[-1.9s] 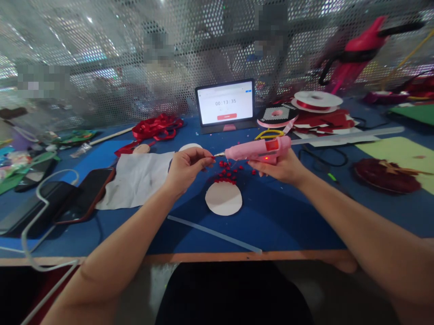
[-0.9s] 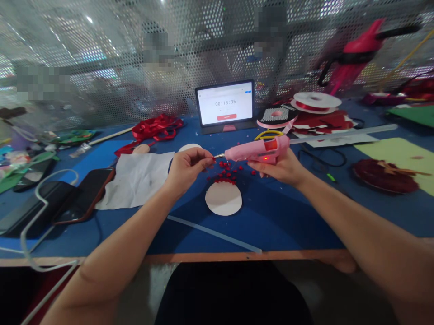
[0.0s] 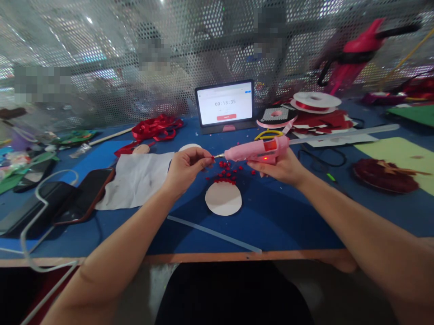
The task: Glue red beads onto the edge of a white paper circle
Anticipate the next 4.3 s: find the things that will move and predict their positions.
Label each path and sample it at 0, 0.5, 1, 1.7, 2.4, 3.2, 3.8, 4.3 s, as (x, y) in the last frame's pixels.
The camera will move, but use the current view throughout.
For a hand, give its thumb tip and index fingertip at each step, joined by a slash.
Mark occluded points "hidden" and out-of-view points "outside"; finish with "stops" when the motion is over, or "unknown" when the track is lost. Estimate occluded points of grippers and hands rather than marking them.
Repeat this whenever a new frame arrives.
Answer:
pink hot glue gun: (260, 149) (268, 138) (273, 133) (294, 118) (289, 120) stops
small red bead: (212, 158) (207, 151) (195, 143) (183, 137) (209, 171) (213, 181) (210, 174) (213, 181)
left hand: (213, 159)/(211, 160) (208, 153)/(204, 152) (198, 146)/(191, 147) (185, 140)/(180, 141) (209, 174)/(208, 174) (211, 181)/(212, 182) (211, 176)/(208, 176) (209, 181)/(212, 182)
right hand: (247, 166)/(254, 166) (253, 153)/(261, 159) (256, 146)/(262, 155) (276, 124)/(275, 141) (271, 129)/(269, 142) stops

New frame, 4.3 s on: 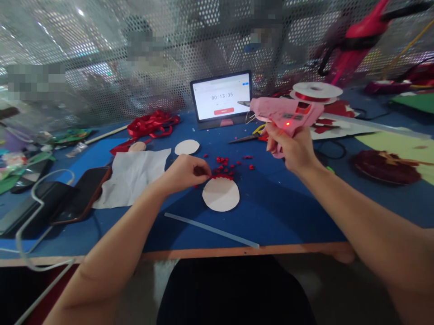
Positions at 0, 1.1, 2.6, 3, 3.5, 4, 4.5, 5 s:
pink hot glue gun: (285, 113) (283, 113) (281, 115) (280, 115) (279, 115) (277, 119) (244, 117) (190, 139)
left hand: (206, 177)/(209, 178) (205, 177)/(212, 171) (207, 178)/(209, 179) (207, 178)/(209, 179) (209, 178)/(209, 179) (206, 158)/(201, 159) (210, 157)/(209, 152) (216, 157)/(216, 154)
right hand: (266, 123)/(264, 136) (266, 124)/(264, 137) (263, 128)/(262, 138) (263, 127)/(261, 138) (262, 128)/(261, 140) (260, 129)/(260, 141) (234, 128)/(237, 142) (189, 150)/(191, 140)

